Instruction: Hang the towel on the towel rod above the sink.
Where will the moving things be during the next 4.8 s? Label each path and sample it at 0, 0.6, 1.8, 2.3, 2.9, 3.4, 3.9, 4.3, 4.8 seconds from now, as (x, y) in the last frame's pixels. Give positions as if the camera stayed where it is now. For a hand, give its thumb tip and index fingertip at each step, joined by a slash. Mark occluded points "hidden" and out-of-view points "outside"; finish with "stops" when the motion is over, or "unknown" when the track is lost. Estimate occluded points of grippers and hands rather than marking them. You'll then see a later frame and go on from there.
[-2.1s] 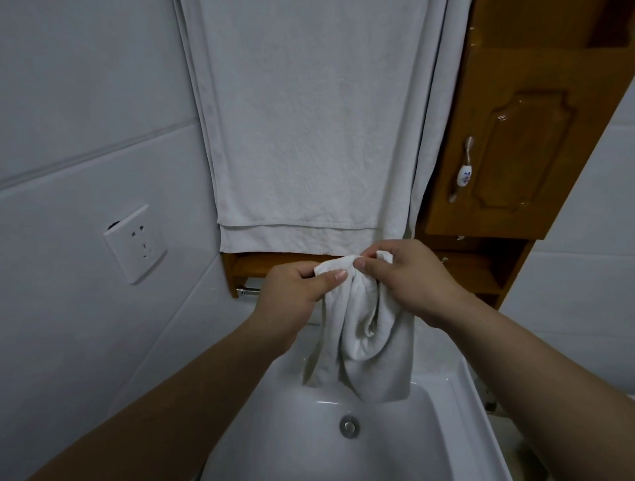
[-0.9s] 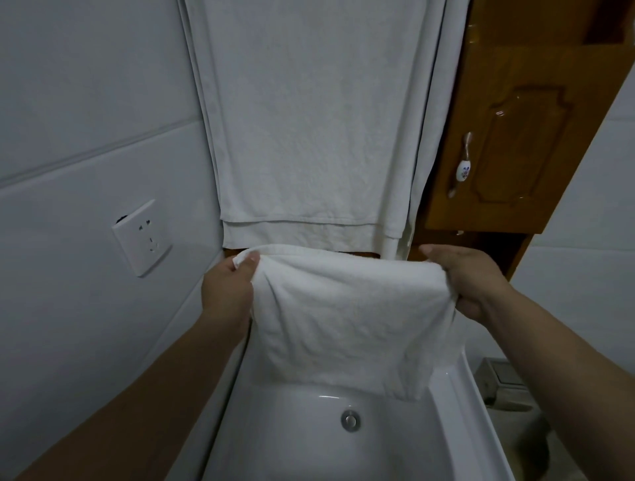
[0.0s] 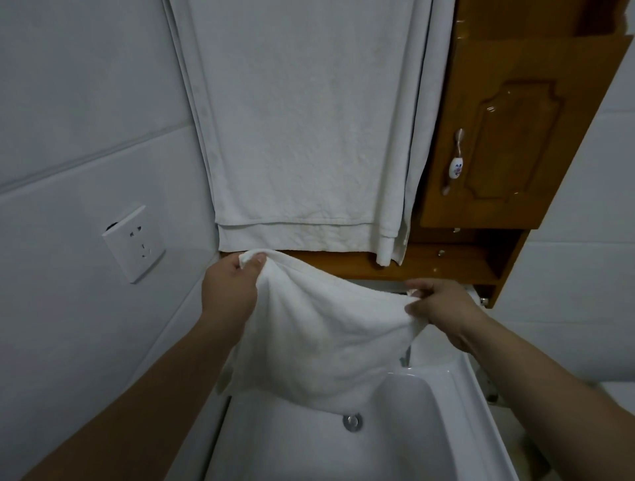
small white hand towel: (317, 335) (357, 341) (348, 346) (346, 359) (359, 318) (339, 348) (353, 265) (347, 308) (330, 315)
left hand: (257, 251)/(263, 260) (344, 243)/(335, 269) (354, 266)/(363, 264) (341, 263)/(358, 273) (354, 264)/(352, 271) (321, 240)/(328, 251) (329, 237)/(326, 233) (330, 215)/(321, 215) (308, 268)/(295, 280)
right hand: (407, 310)/(403, 285) (364, 259)/(350, 241) (351, 264)/(347, 246) (348, 262)/(346, 261) (351, 257)/(351, 260) (376, 260)/(372, 262) (379, 200)/(380, 199) (384, 203)/(375, 205) (355, 264)/(356, 264)

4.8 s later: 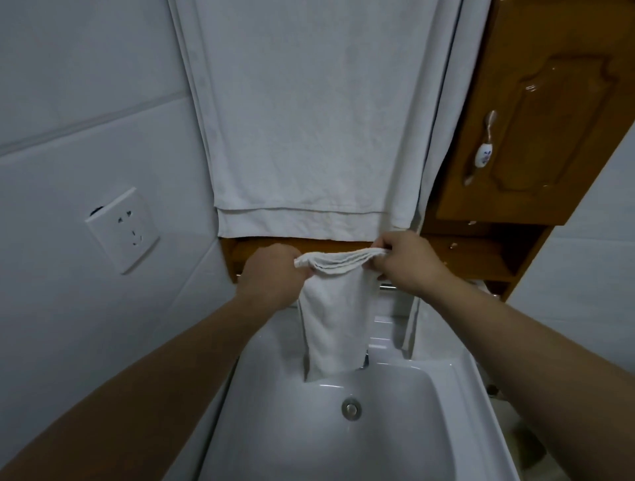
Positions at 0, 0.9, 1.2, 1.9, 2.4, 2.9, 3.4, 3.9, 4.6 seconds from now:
small white hand towel: (337, 312) (285, 317) (286, 299) (285, 309) (295, 318) (296, 308) (300, 320) (287, 316) (285, 311)
left hand: (315, 262)/(301, 273) (253, 278)/(252, 281) (253, 268)/(252, 267) (257, 272)/(252, 268) (277, 278)/(264, 277) (275, 262)/(272, 265) (305, 278)/(296, 280) (304, 271)/(294, 280) (287, 275)/(286, 265)
right hand: (367, 259)/(367, 259) (309, 282)/(307, 280) (305, 283)/(304, 277) (276, 289)/(288, 269) (280, 294)/(287, 272) (306, 272)/(328, 291) (313, 270)/(329, 289) stops

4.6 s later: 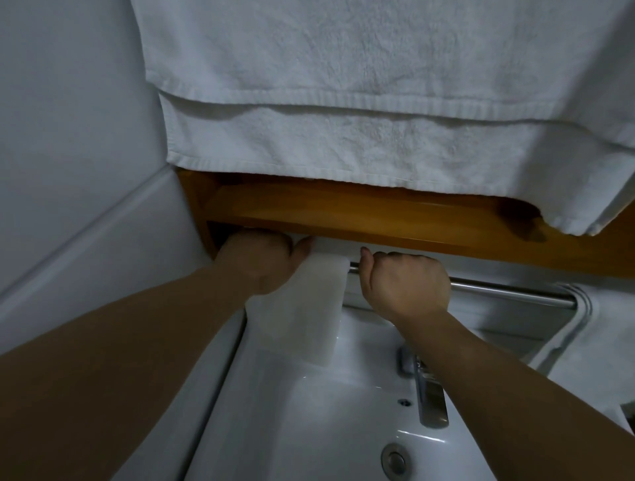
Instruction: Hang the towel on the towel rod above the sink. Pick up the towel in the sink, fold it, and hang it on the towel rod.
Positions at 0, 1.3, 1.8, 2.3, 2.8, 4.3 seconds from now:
small white hand towel: (303, 307) (314, 312) (279, 277) stops
left hand: (311, 254)/(310, 235) (326, 276)/(309, 244) (362, 308)/(342, 265) (408, 395)/(356, 308) unknown
right hand: (370, 247)/(386, 283) (365, 251)/(381, 278) (397, 269)/(416, 267) (566, 407)/(586, 323) outside outside/(541, 477)

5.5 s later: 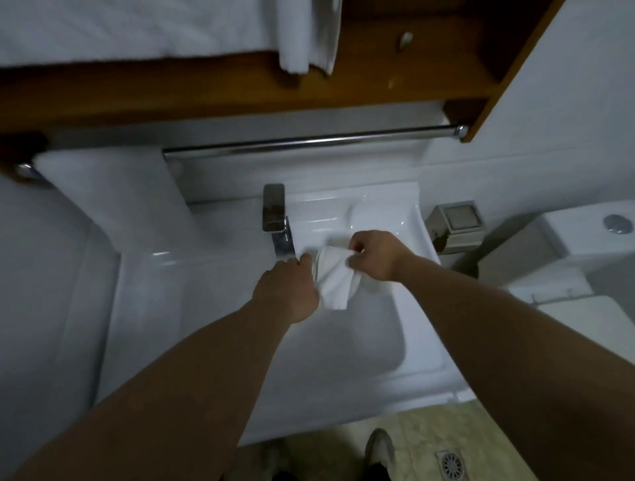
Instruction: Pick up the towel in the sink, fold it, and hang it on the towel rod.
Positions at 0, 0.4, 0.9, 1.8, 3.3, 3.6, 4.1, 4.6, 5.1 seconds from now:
second small white hand towel: (339, 275) (360, 244) (373, 202) (364, 150) (414, 181) (301, 162) (409, 104) (416, 72) (402, 125)
left hand: (316, 286)/(309, 258) (241, 218)/(217, 154) (387, 178)/(333, 53) outside outside outside outside (342, 118)/(346, 97) (251, 109)/(263, 112)
right hand: (349, 261)/(352, 256) (391, 180)/(389, 188) (406, 85)/(396, 82) outside outside outside unknown

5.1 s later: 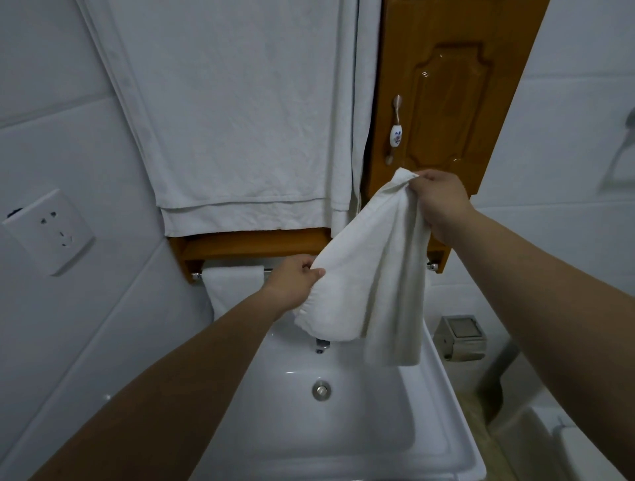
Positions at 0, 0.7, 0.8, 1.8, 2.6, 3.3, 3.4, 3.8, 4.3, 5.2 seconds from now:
second small white hand towel: (372, 273) (349, 283) (355, 285) (359, 276) (346, 284) (355, 309) (365, 309) (350, 312) (360, 317) (355, 307)
left hand: (323, 265)/(326, 265) (311, 255)/(307, 262) (320, 262)/(314, 267) (305, 250)/(310, 262) (325, 246)/(334, 245) (339, 254)/(342, 253) (344, 257)/(342, 248) (350, 254)/(311, 205) (345, 254)/(347, 251) (341, 246)/(343, 246)
right hand: (413, 176)/(402, 178) (405, 191)/(412, 190) (412, 183)/(416, 182) (398, 187)/(394, 195) (335, 260)/(331, 254) (363, 241)/(354, 240) (362, 239)/(354, 240) (360, 247)/(351, 249) (367, 243)/(357, 244) (363, 244)/(349, 247)

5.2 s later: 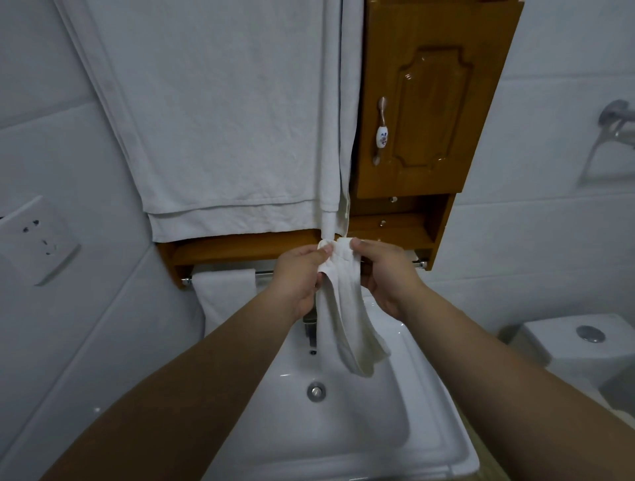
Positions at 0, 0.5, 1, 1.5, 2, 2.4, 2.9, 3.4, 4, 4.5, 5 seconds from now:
second small white hand towel: (347, 305) (334, 319) (362, 311) (333, 330) (349, 326) (359, 328) (367, 315) (360, 308) (378, 292) (383, 304) (382, 302)
left hand: (332, 246)/(333, 246) (329, 245)/(331, 246) (328, 245)/(331, 242) (321, 262)/(335, 261) (320, 263)/(328, 257) (339, 278)/(347, 262) (350, 307)/(345, 284) (342, 263)/(339, 258) (356, 276)/(360, 260) (361, 295)/(371, 274) (372, 318)/(351, 305)
right hand: (353, 243)/(340, 247) (345, 245)/(339, 240) (340, 236)/(336, 238) (338, 264)/(331, 257) (329, 293)/(323, 269) (356, 248)/(348, 250) (358, 251)/(348, 254) (390, 215)/(377, 214) (375, 214)/(362, 213) (379, 215)/(367, 214) (386, 220)/(376, 218)

